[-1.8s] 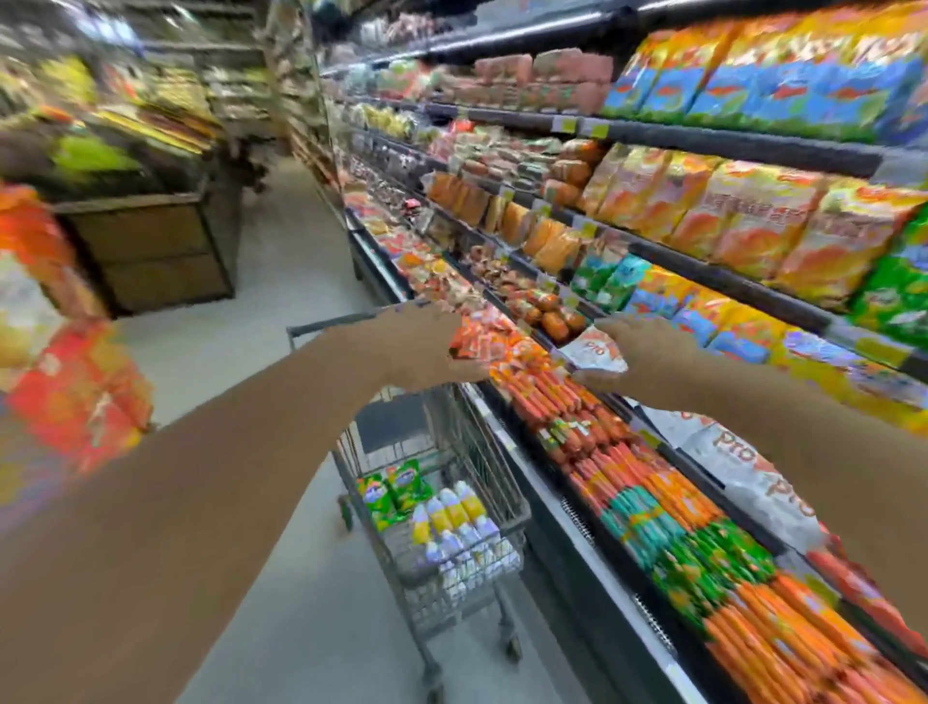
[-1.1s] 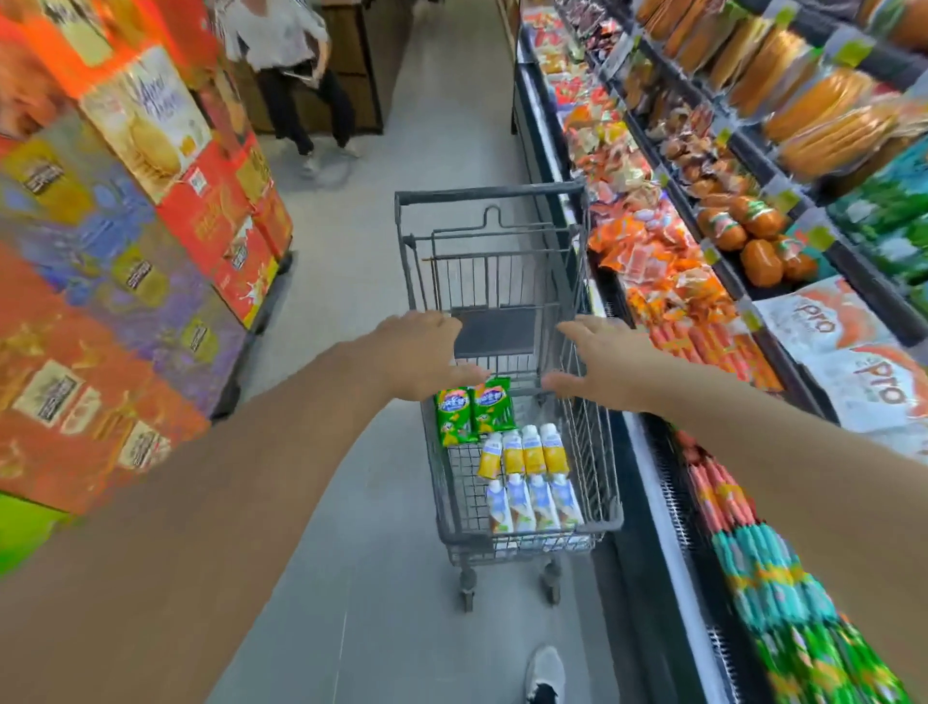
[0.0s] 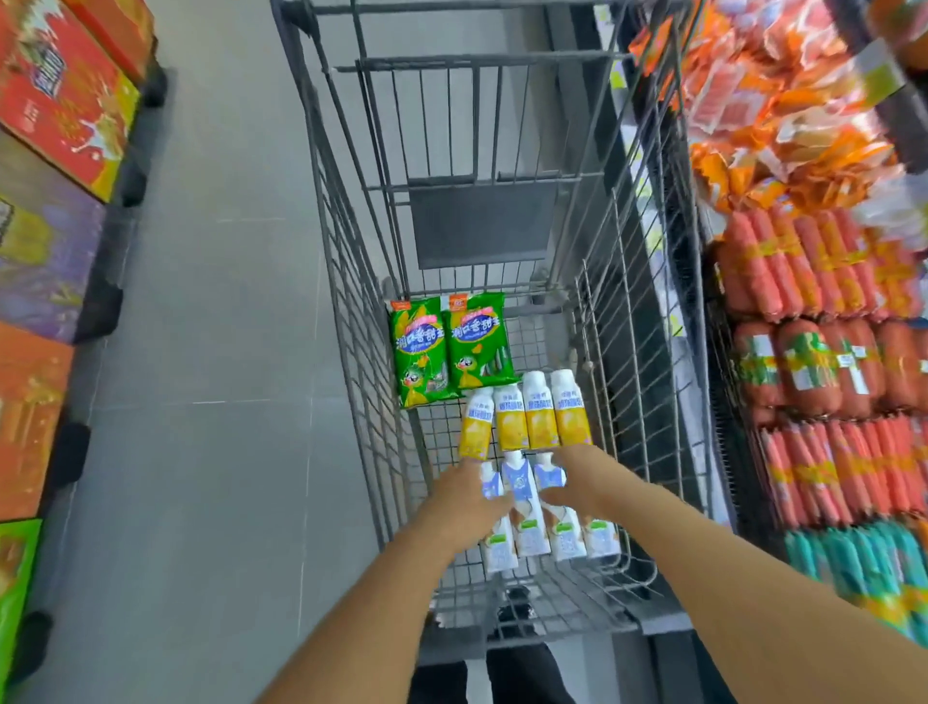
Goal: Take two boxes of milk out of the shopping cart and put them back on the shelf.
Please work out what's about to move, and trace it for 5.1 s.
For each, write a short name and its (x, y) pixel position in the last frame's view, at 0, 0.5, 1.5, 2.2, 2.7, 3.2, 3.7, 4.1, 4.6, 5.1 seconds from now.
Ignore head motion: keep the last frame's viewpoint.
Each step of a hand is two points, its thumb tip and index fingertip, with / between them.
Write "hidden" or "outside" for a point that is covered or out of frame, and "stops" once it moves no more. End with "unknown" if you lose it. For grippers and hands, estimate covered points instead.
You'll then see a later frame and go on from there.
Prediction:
blue and white milk carton: (496, 525) (494, 519) (492, 494) (696, 282) hidden hidden hidden hidden hidden hidden
blue and white milk carton: (525, 507) (524, 503) (535, 493) (890, 369) hidden hidden hidden hidden hidden hidden
left hand: (512, 498)/(489, 475) (514, 506)/(481, 488) (509, 484)/(478, 456) (753, 264)/(691, 207) unknown
right hand: (540, 493)/(560, 468) (514, 488)/(524, 471) (527, 497)/(529, 448) (880, 306)/(891, 289) unknown

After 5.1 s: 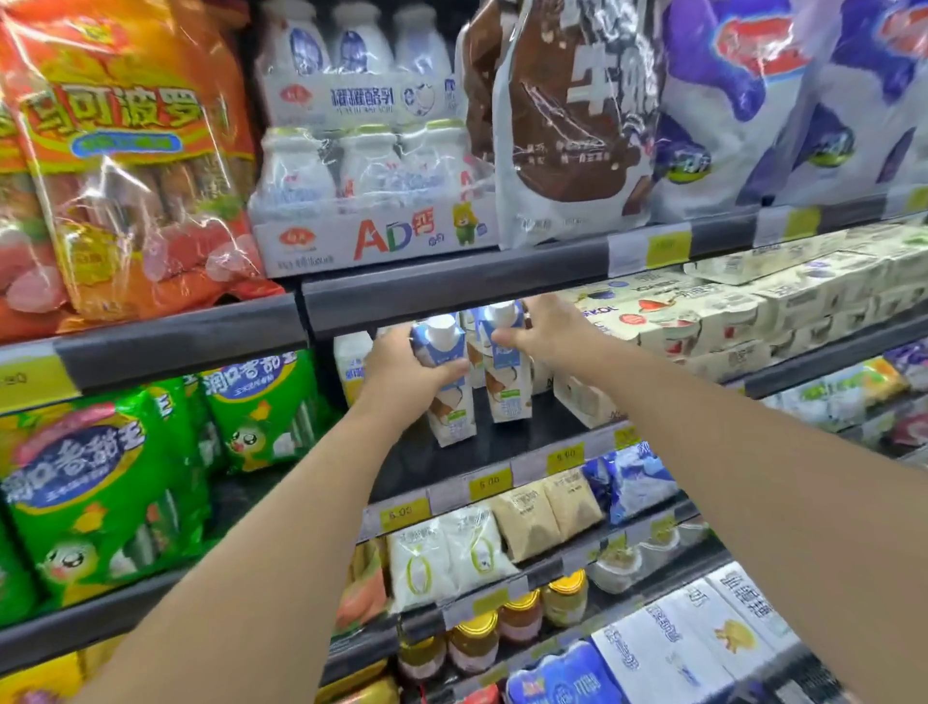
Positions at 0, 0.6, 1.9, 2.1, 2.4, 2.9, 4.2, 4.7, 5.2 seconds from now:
left hand: (471, 361)/(439, 342) (478, 384)/(448, 351) (470, 379)/(438, 358) (439, 384)/(403, 370) (423, 458)/(388, 425) (393, 552)/(338, 504) unknown
right hand: (489, 331)/(506, 333) (502, 353)/(514, 333) (496, 350)/(513, 327) (500, 350)/(522, 317) (514, 412)/(542, 372) (529, 530)/(544, 459) unknown

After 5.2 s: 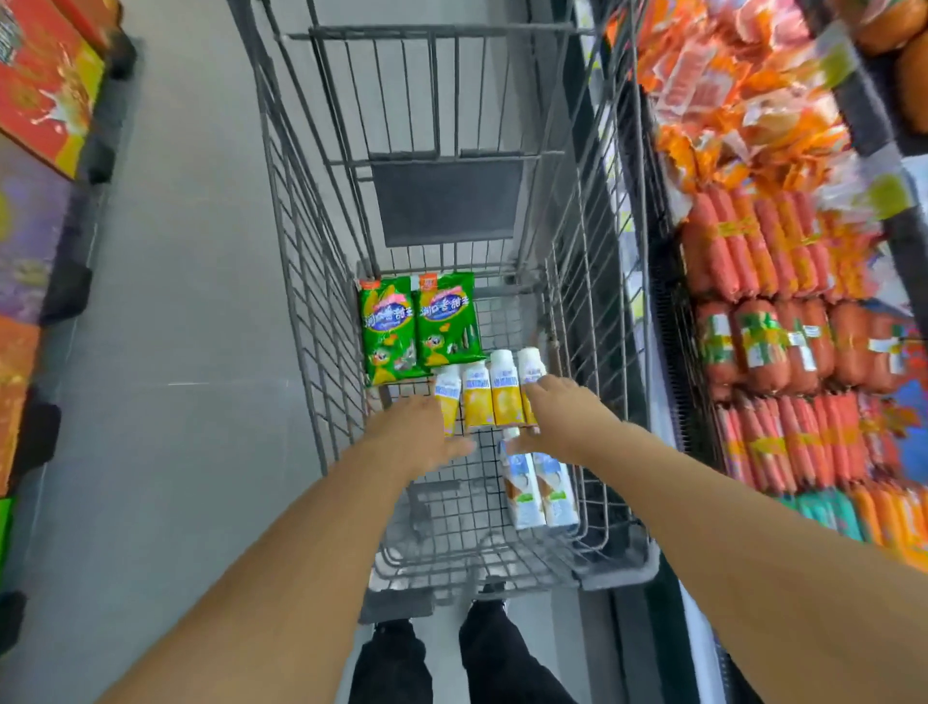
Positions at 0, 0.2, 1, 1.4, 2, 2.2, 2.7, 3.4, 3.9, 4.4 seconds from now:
blue and white milk carton: (521, 482) (521, 482) (517, 489) (514, 491) (465, 439) (451, 383) (793, 287) hidden hidden hidden
blue and white milk carton: (555, 486) (555, 486) (550, 491) (546, 488) (530, 440) (547, 393) outside hidden hidden hidden
left hand: (478, 445)/(443, 423) (500, 472)/(461, 456) (523, 490)/(502, 453) (522, 491)/(495, 456) (479, 436)/(459, 393) (466, 387)/(450, 330) (861, 315)/(878, 129) unknown
right hand: (503, 444)/(530, 398) (511, 473)/(532, 432) (540, 463)/(545, 423) (535, 477)/(531, 435) (516, 448)/(527, 400) (529, 407)/(547, 358) outside unknown

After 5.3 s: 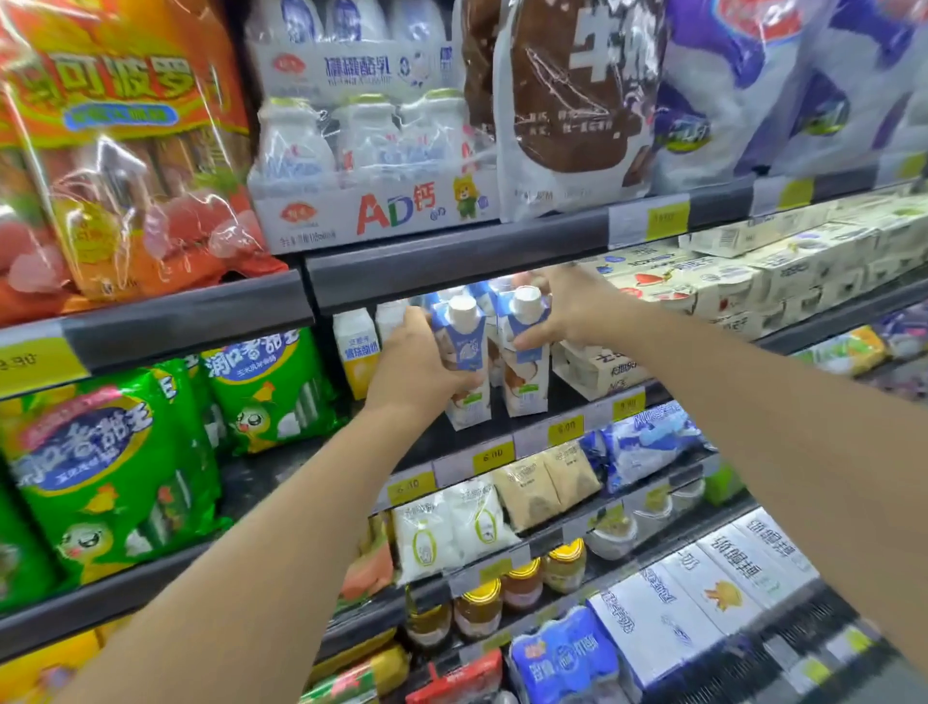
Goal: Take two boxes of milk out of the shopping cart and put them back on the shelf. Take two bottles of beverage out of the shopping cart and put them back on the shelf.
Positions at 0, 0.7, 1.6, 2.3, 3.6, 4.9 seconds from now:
blue and white milk carton: (525, 351) (539, 352) (544, 351) (525, 372) stops
left hand: (485, 377)/(442, 334) (499, 372)/(460, 340) (486, 389)/(422, 363) (301, 616)/(232, 565) unknown
right hand: (510, 348)/(515, 288) (529, 347)/(520, 296) (544, 355)/(550, 281) (442, 584)/(479, 478) unknown

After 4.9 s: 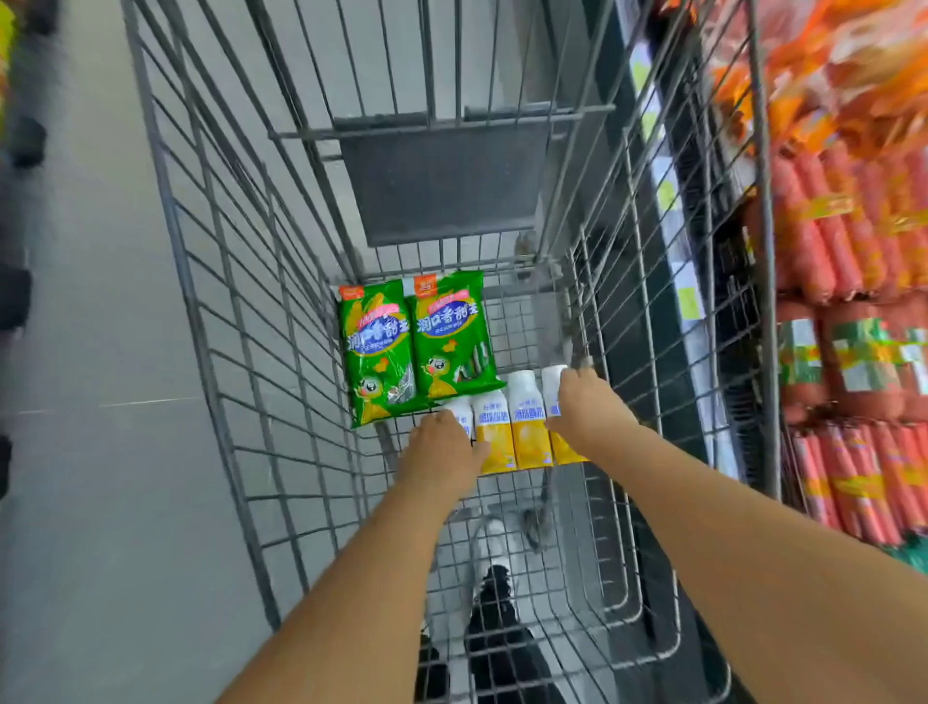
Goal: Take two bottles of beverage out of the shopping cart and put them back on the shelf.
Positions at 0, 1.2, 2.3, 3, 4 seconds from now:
yellow and white beverage bottle: (563, 415) (571, 444) hidden hidden hidden
left hand: (490, 436)/(449, 423) (493, 468)/(454, 423) unknown
right hand: (542, 425)/(563, 392) (538, 461)/(583, 394) unknown

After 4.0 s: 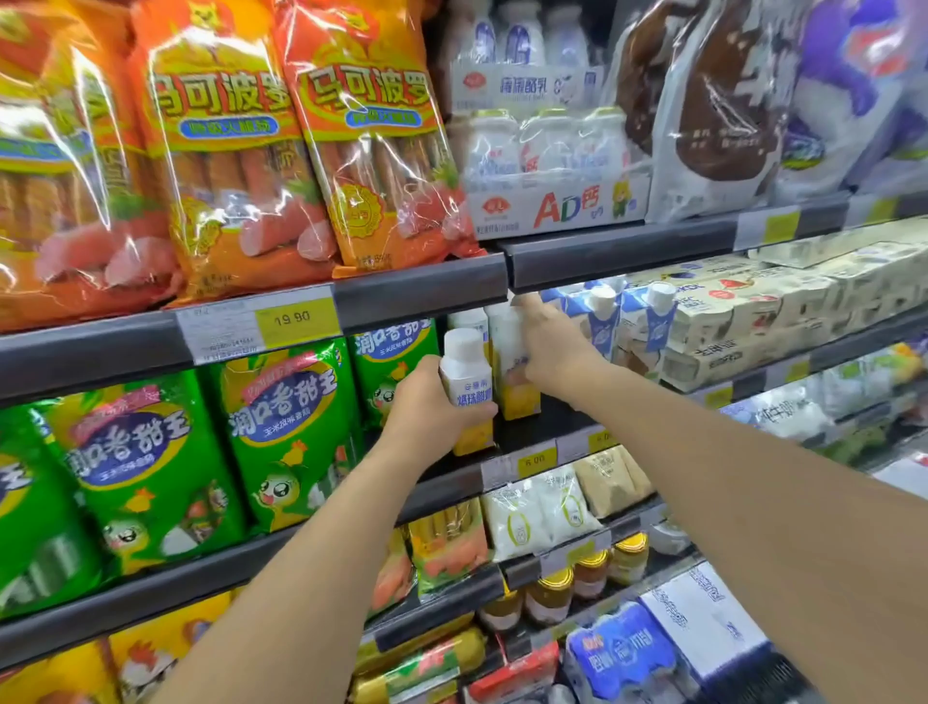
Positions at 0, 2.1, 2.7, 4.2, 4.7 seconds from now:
yellow and white beverage bottle: (468, 392) (488, 351) (489, 351) (506, 383) hidden
yellow and white beverage bottle: (512, 361) (523, 347) (528, 345) (528, 345) hidden
left hand: (496, 407)/(461, 379) (498, 387)/(463, 368) (498, 385)/(460, 364) outside/(329, 649) unknown
right hand: (512, 380)/(514, 313) (535, 341)/(531, 311) (513, 416)/(530, 405) (471, 656)/(469, 573) outside

